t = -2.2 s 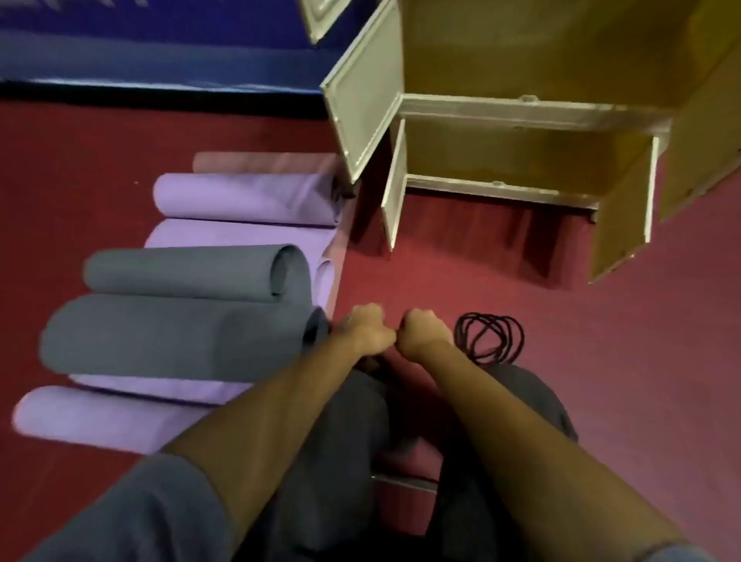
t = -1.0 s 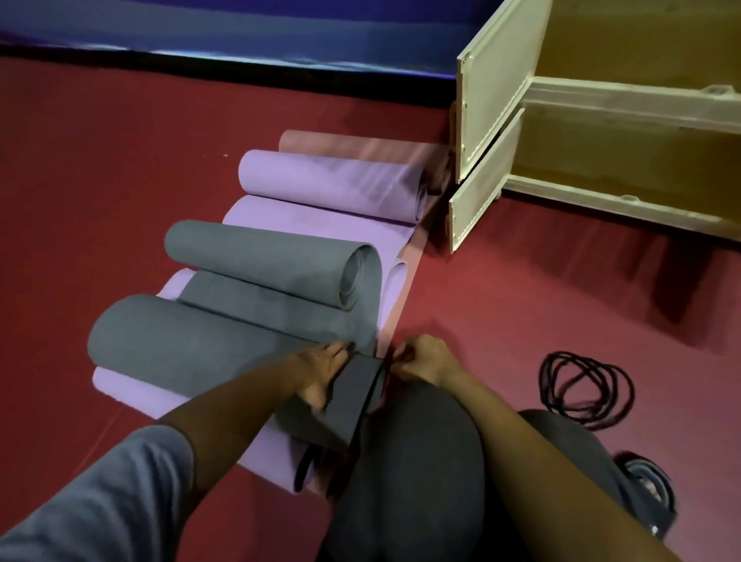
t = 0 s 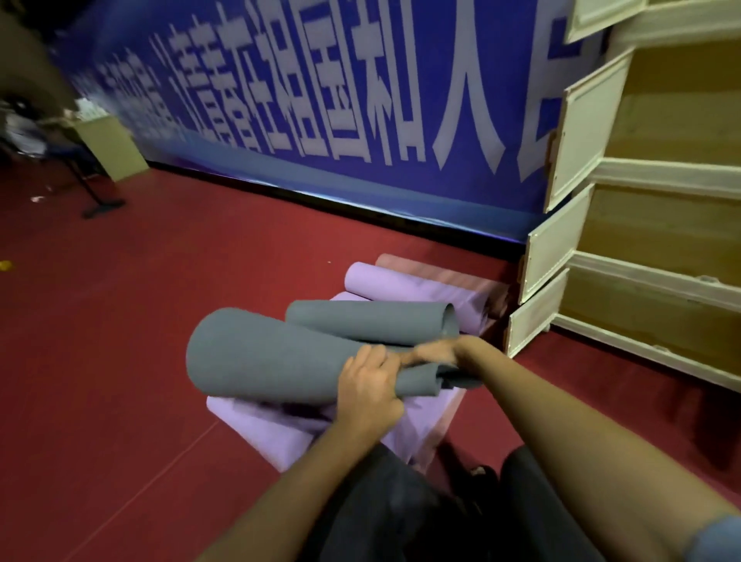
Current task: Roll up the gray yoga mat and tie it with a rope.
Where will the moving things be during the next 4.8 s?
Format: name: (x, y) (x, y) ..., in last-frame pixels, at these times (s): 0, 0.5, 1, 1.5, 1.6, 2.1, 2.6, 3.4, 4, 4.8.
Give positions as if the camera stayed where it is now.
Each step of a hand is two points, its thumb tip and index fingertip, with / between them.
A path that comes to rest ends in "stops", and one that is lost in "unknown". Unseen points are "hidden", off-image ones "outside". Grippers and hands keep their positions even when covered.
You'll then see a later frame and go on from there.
gray yoga mat: (324, 350) (323, 360) (351, 423) (341, 414) (339, 450) (342, 438) (336, 509) outside outside outside
left hand: (390, 396)/(393, 375) (346, 373)/(329, 315) (352, 485)/(345, 427) (358, 450)/(323, 405) (365, 505)/(327, 447) (311, 515)/(302, 430) outside outside outside outside
right hand: (405, 361)/(414, 377) (424, 349)/(422, 313) (524, 447)/(497, 405) (536, 412)/(483, 375) (543, 489)/(490, 416) (462, 435)/(451, 409) outside/(452, 499) outside outside outside

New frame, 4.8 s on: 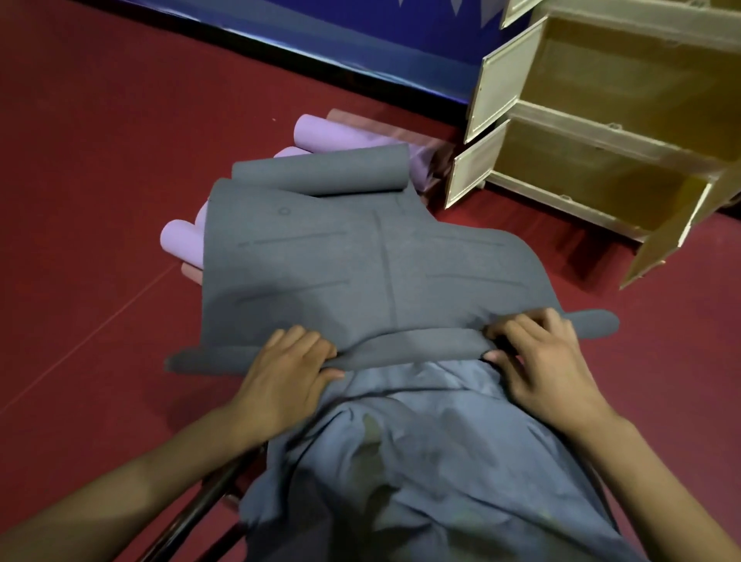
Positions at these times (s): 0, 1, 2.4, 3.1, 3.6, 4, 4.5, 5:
gray yoga mat: (370, 278) (367, 274) (368, 255) (366, 243) (361, 232) (363, 228) (363, 218) (364, 216)
left hand: (340, 367)/(324, 360) (335, 332)/(313, 335) (334, 292)/(330, 293) (346, 273)/(327, 275) (336, 257)/(317, 265) (339, 273)/(319, 264) (337, 241)/(317, 252) (336, 222)/(321, 243)
right hand: (491, 350)/(493, 339) (461, 325)/(472, 320) (447, 277)/(457, 278) (436, 252)/(454, 267) (425, 238)/(439, 249) (421, 232)/(434, 245) (410, 216)/(424, 239) (407, 213)/(420, 227)

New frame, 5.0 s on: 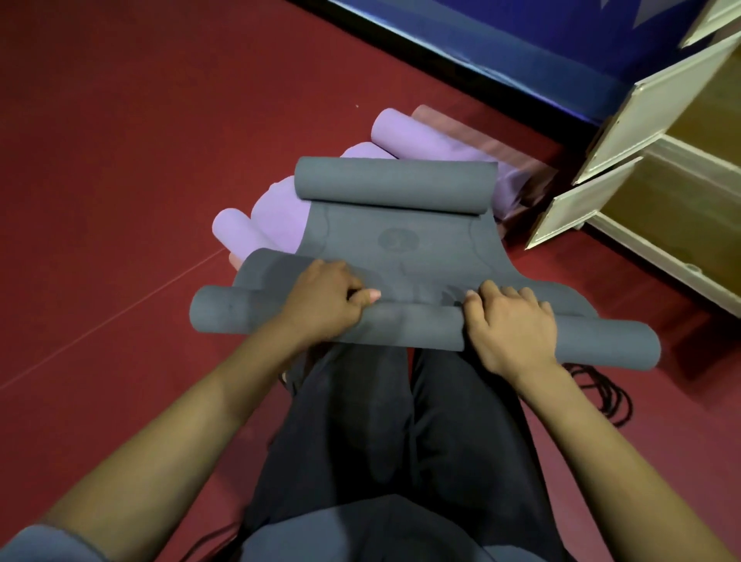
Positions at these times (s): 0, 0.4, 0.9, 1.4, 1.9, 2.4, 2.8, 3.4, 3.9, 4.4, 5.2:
gray yoga mat: (417, 284) (411, 276) (419, 264) (420, 278) (417, 324) (415, 318) (424, 296) (421, 281) (430, 271) (425, 271) (428, 265)
left hand: (379, 289)/(357, 305) (393, 323)/(355, 308) (398, 288)/(362, 289) (396, 289)/(350, 306) (382, 349)/(335, 349) (393, 323)/(358, 330) (410, 334)/(369, 320) (426, 320)/(381, 306) (428, 294)/(386, 297) (425, 289)/(386, 295) (413, 279)/(386, 290)
right hand: (475, 294)/(488, 312) (471, 285)/(484, 299) (472, 273)/(485, 305) (469, 283)/(491, 324) (474, 352)/(489, 381) (467, 338)/(487, 350) (463, 302)/(480, 317) (463, 281)/(480, 308) (468, 282)/(474, 312) (454, 316)/(473, 297) (457, 282)/(464, 285)

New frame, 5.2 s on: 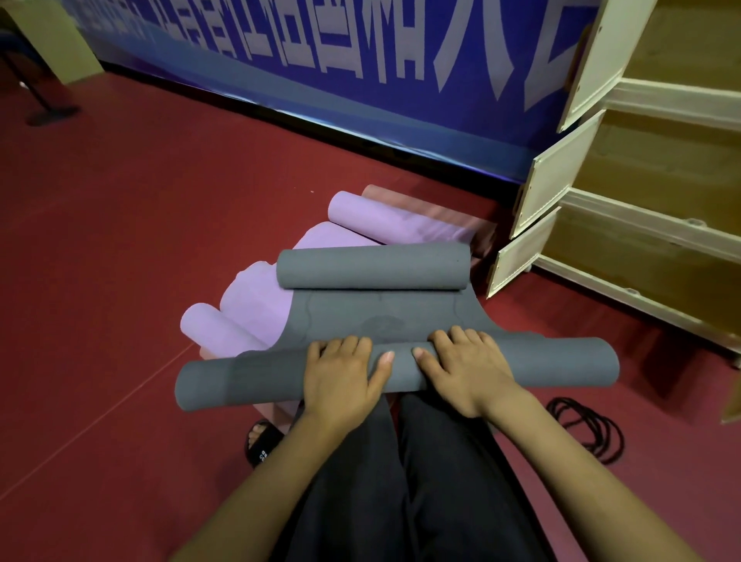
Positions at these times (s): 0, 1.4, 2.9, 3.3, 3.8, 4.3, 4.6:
gray yoga mat: (394, 336) (396, 381) (397, 344) (397, 347) (400, 354) (398, 405) (401, 392)
left hand: (381, 351)/(359, 366) (375, 373)/(351, 400) (388, 367)/(366, 358) (394, 341)/(361, 363) (400, 339)/(365, 362) (386, 405)/(352, 433) (390, 373)/(369, 385)
right hand: (420, 349)/(431, 348) (423, 386)/(450, 403) (428, 360)/(443, 362) (426, 343)/(439, 351) (426, 345)/(452, 363) (421, 423)/(448, 421) (435, 387)/(462, 406)

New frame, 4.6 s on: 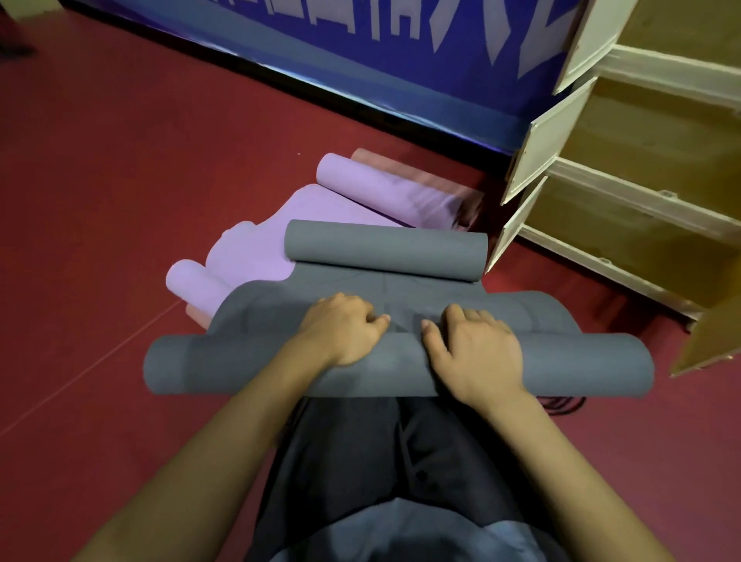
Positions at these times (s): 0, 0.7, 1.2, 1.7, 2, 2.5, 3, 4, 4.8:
gray yoga mat: (396, 330) (392, 306) (397, 300) (395, 292) (391, 292) (394, 281) (391, 293) (405, 345) (412, 331)
left hand: (386, 314)/(365, 327) (391, 304)/(361, 323) (398, 280)/(366, 309) (386, 283)/(370, 292) (400, 300)/(366, 309) (402, 269)/(365, 286) (396, 273)/(360, 298) (400, 316)/(361, 341) (418, 326)/(367, 326)
right hand: (430, 323)/(452, 342) (415, 293)/(440, 319) (431, 298)/(437, 317) (428, 295)/(435, 303) (425, 282)/(431, 293) (432, 265)/(444, 288) (431, 272)/(443, 291) (449, 340)/(474, 357) (454, 311)/(462, 331)

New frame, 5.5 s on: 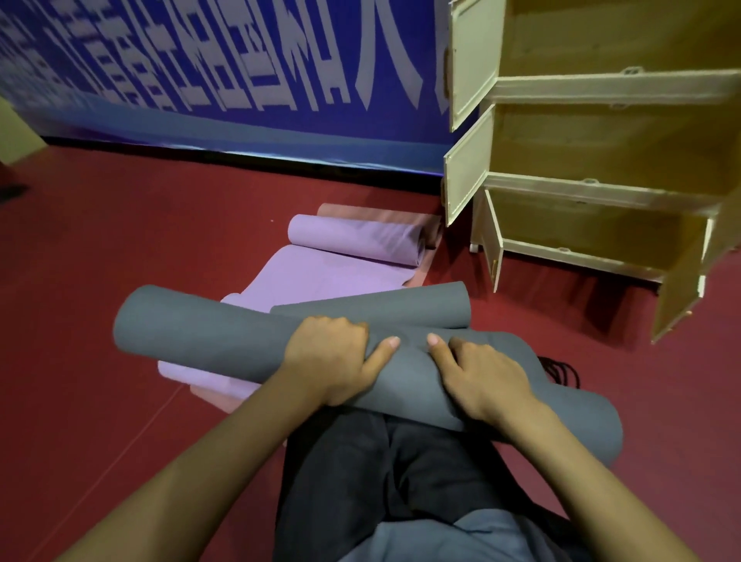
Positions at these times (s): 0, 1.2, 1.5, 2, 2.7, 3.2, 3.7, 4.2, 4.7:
gray yoga mat: (376, 359) (403, 403) (413, 425) (437, 424) (440, 397) (429, 377) (419, 371) (429, 362) (426, 347)
left hand: (401, 337)/(362, 343) (408, 383)/(366, 408) (410, 408)/(402, 405) (438, 401)/(412, 411) (459, 388)/(421, 382) (452, 337)/(410, 360) (439, 365)/(406, 336) (427, 418)/(413, 336) (423, 387)/(413, 329)
right hand: (430, 336)/(451, 369) (463, 392)/(482, 407) (466, 413)/(501, 446) (522, 415)/(548, 446) (497, 360)/(523, 400) (499, 371)/(512, 376) (486, 352)/(505, 374) (486, 327)/(503, 339) (483, 406)/(493, 325)

